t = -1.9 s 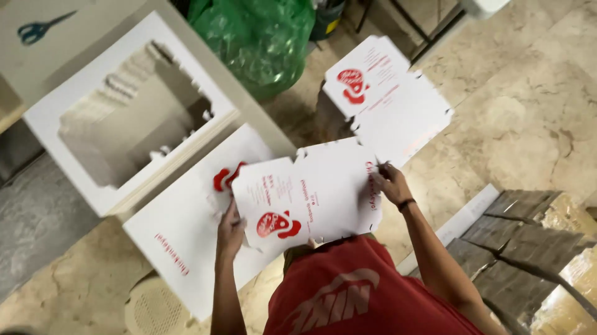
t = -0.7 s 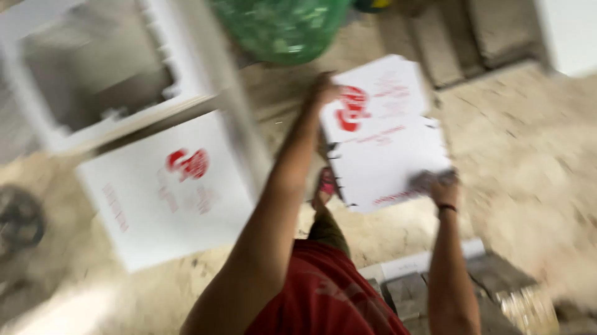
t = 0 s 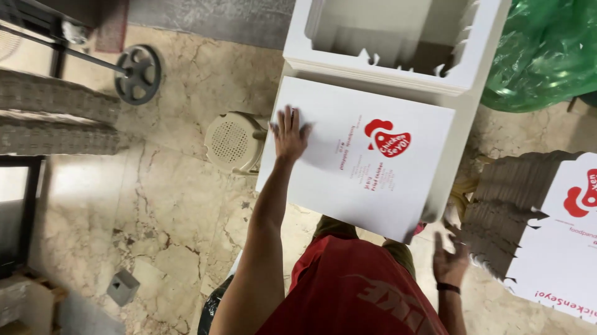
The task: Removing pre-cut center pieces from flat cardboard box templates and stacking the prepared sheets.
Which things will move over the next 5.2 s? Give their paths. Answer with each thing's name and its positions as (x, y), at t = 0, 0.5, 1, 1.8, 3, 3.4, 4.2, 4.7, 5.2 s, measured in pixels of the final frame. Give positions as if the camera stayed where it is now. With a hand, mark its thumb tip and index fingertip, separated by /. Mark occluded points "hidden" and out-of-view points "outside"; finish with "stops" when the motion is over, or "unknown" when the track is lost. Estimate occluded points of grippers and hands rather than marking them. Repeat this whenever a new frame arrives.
rectangular white pre-cut cardboard sheets with red chicken logo: (354, 156) (352, 154) (348, 153) (349, 152) (343, 151) (344, 151) (343, 149) (350, 154) (344, 149)
left hand: (312, 126)/(298, 108) (307, 95)/(300, 76) (306, 94)/(298, 75) (308, 94)/(298, 79) (306, 91)/(299, 79) (309, 88)/(306, 72) (317, 91)/(320, 81) (294, 90)/(293, 78) (286, 92)/(280, 76)
right hand: (440, 235)/(455, 231) (401, 227)/(422, 224) (397, 226)/(411, 222) (397, 225)/(419, 222) (396, 223)/(418, 220) (393, 221)/(414, 218) (393, 224)/(414, 220) (398, 226)/(418, 224) (394, 221)/(411, 222)

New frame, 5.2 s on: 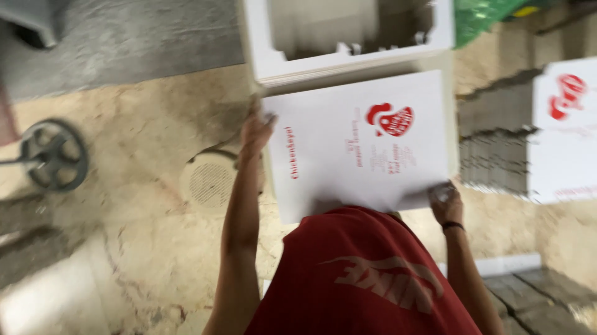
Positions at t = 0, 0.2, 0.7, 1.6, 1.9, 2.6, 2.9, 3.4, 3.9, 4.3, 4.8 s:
left hand: (276, 115)/(259, 101) (285, 160)/(268, 148) (291, 199)/(275, 186) (290, 200)/(273, 186) (289, 202)/(272, 187) (289, 201)/(272, 187) (289, 202)/(272, 187) (287, 202)/(271, 187) (287, 201)/(270, 186) (288, 202)/(271, 187) (280, 197)/(272, 186)
right hand: (430, 191)/(442, 184) (430, 192)/(444, 186) (434, 188)/(441, 188) (435, 183)/(442, 187) (438, 191)/(443, 188) (439, 190)/(442, 189) (435, 184)/(429, 186) (420, 187)/(423, 185) (422, 187)/(433, 179) (438, 188)/(451, 168) (436, 191)/(427, 187)

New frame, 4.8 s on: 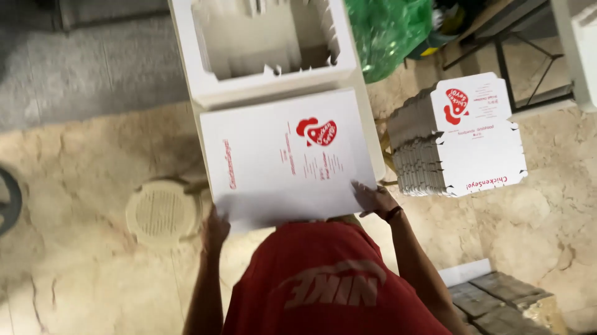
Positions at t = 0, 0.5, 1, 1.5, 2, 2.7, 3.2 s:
rectangular white pre-cut cardboard sheets with red chicken logo: (289, 158) (308, 186) (312, 191) (305, 191) (303, 185) (297, 184) (300, 176)
left hand: (226, 213)/(219, 204) (237, 250)/(222, 248) (314, 219)/(318, 208) (242, 160)/(236, 145) (247, 152)/(237, 143) (345, 190)/(349, 159) (339, 182)/(344, 154)
right hand: (365, 191)/(359, 190) (377, 205)/(374, 209) (377, 204)/(371, 203) (373, 214)/(368, 214) (364, 213)/(364, 217) (373, 186)/(369, 183) (344, 133)/(357, 142)

